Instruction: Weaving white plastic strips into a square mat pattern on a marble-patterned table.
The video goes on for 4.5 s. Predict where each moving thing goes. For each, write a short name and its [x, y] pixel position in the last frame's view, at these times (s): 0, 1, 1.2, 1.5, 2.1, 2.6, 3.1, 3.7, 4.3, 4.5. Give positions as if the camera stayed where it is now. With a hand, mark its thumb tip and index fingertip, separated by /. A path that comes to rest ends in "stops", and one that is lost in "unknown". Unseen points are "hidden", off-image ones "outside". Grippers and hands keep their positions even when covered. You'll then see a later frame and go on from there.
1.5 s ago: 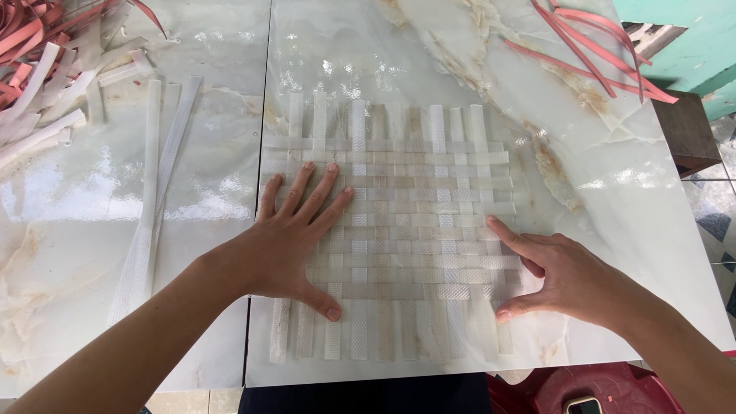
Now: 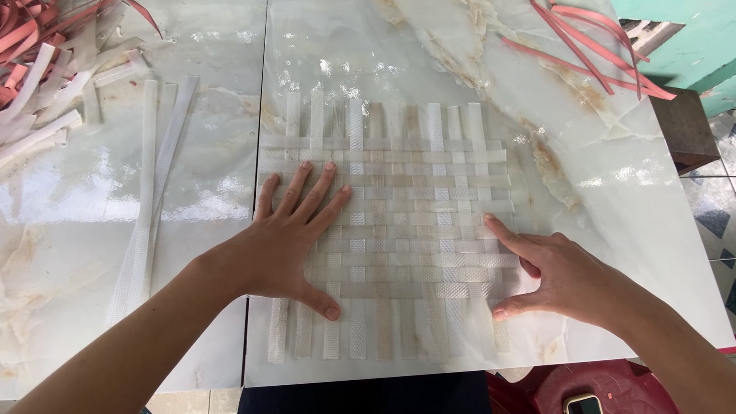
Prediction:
right hand: [492, 317]/[484, 217] [497, 317]/[486, 217] [497, 316]/[485, 216] [501, 317]/[488, 213] [472, 317]/[482, 214] [492, 303]/[506, 218] [510, 339]/[511, 315] [483, 342]/[512, 335] [509, 352]/[505, 322] [509, 354]/[504, 322]

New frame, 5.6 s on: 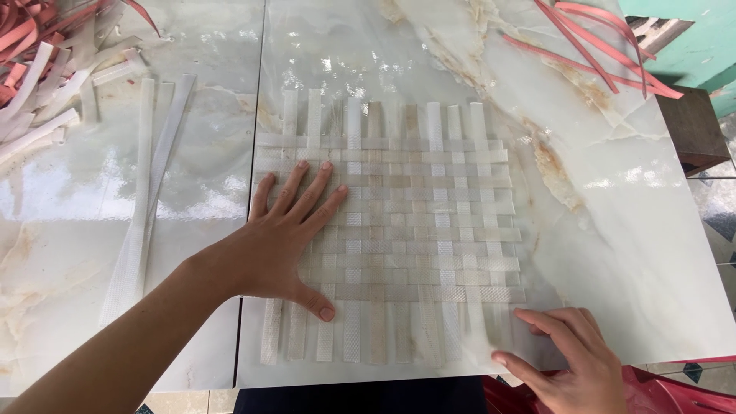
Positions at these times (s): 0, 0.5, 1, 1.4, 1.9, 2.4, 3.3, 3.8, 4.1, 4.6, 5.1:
right hand: [494, 356]/[516, 316] [498, 343]/[508, 314] [498, 325]/[509, 309] [499, 325]/[511, 309] [499, 324]/[510, 305] [541, 237]/[540, 221] [514, 193]/[508, 188] [551, 197]/[540, 211] [535, 196]/[528, 213] [534, 191]/[518, 207] [525, 181]/[524, 196]

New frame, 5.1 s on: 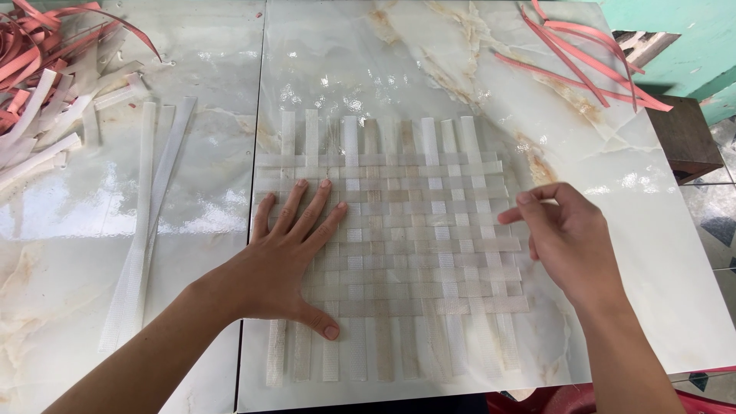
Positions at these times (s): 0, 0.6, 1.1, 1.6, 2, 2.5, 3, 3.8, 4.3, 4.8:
left hand: [341, 345]/[346, 204] [341, 343]/[345, 203] [340, 346]/[345, 204] [341, 346]/[345, 205] [340, 345]/[343, 204] [355, 330]/[361, 195] [398, 285]/[383, 206] [387, 273]/[367, 214] [379, 310]/[379, 257] [383, 301]/[382, 251]
right hand: [522, 195]/[522, 210] [472, 177]/[485, 192] [473, 180]/[483, 192] [483, 179]/[486, 192] [601, 223]/[584, 235] [621, 240]/[599, 254] [626, 239]/[600, 252] [616, 243]/[580, 251] [458, 303]/[440, 242] [457, 302]/[437, 259]

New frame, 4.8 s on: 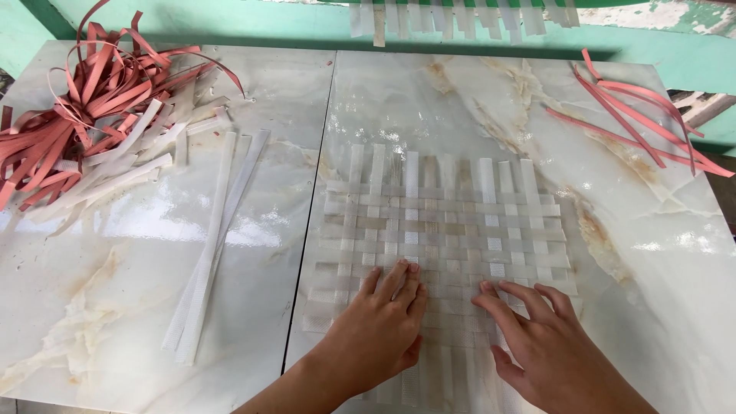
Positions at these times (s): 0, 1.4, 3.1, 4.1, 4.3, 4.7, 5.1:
translucent white plastic strip: [212, 238] [212, 238] hidden [486, 173] [483, 180] [481, 177] [480, 173]
left hand: [421, 339]/[423, 288] [230, 274]/[199, 240] outside [390, 193]/[401, 181] [391, 194]/[402, 181] [388, 191]/[400, 176] [388, 187]/[401, 176]
right hand: [495, 351]/[478, 303] [480, 319]/[482, 296] [632, 373]/[587, 389] [474, 190]/[485, 175] stops

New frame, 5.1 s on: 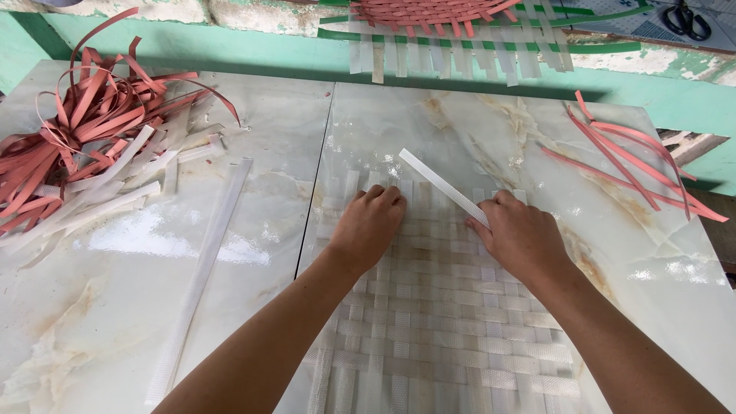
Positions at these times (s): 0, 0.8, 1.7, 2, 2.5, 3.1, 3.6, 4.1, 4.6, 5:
left hand: [383, 221]/[395, 210] [400, 226]/[394, 210] [390, 220]/[385, 212] [392, 222]/[387, 214] [390, 226]/[385, 213] [419, 250]/[393, 217] [428, 249]/[396, 220] [419, 238]/[397, 216] [398, 232]/[402, 208] [418, 246]/[405, 222]
right hand: [474, 224]/[484, 212] [477, 235]/[480, 215] [469, 242]/[484, 219] [472, 239]/[485, 220] [472, 237]/[484, 218] [466, 257]/[485, 222] [467, 255]/[487, 220] [466, 251]/[485, 221] [472, 234]/[485, 215] [469, 237]/[482, 214]

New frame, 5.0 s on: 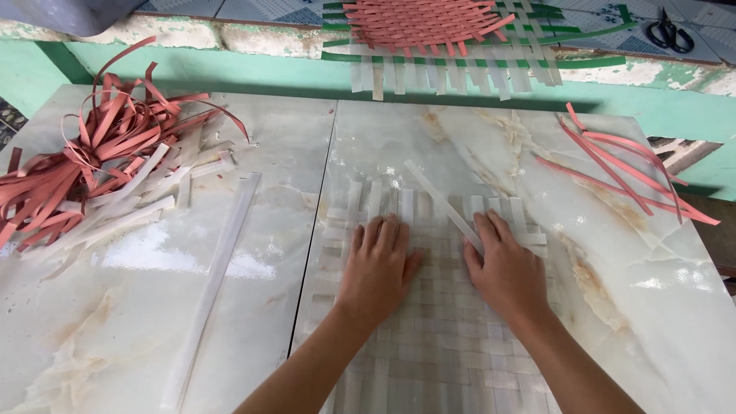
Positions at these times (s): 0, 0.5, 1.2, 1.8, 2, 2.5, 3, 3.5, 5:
translucent white plastic strip: [466, 229] [464, 233] [463, 234] [517, 238] [521, 235] [477, 243] [465, 248] stops
left hand: [417, 252]/[404, 229] [413, 250]/[404, 227] [412, 249]/[405, 227] [410, 249]/[404, 228] [405, 249]/[404, 228] [401, 251]/[398, 234] [398, 270]/[393, 248] [397, 271]/[388, 249] [403, 268]/[392, 259]
right hand: [465, 242]/[477, 220] [458, 242]/[467, 228] [458, 243]/[465, 231] [526, 260]/[524, 240] [515, 256]/[520, 231] [477, 270]/[470, 235] [476, 274]/[467, 248] [477, 271]/[471, 249] [469, 286]/[465, 247]

